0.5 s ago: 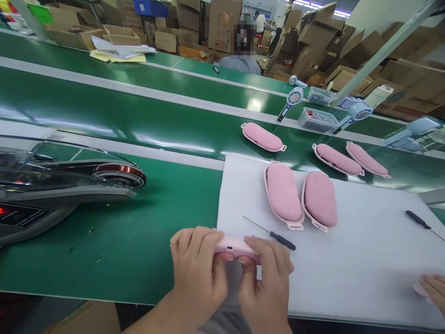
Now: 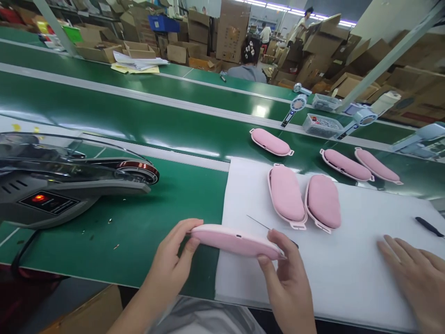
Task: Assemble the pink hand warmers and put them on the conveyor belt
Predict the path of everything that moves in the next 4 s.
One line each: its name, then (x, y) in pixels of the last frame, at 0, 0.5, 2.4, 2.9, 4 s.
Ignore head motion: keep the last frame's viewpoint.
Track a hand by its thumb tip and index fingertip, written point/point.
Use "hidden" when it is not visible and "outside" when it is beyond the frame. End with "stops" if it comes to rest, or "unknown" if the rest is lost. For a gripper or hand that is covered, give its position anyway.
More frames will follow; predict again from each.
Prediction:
pink hand warmer: (237, 241) (233, 230) (193, 201) (202, 244) (223, 254)
left hand: (195, 235)/(203, 224) (203, 216)/(206, 217) (187, 198)/(188, 174) (181, 215)/(192, 222) (201, 225)/(216, 234)
right hand: (264, 250)/(269, 233) (265, 241)/(259, 232) (187, 222)/(185, 181) (232, 223)/(228, 213) (229, 236)/(216, 226)

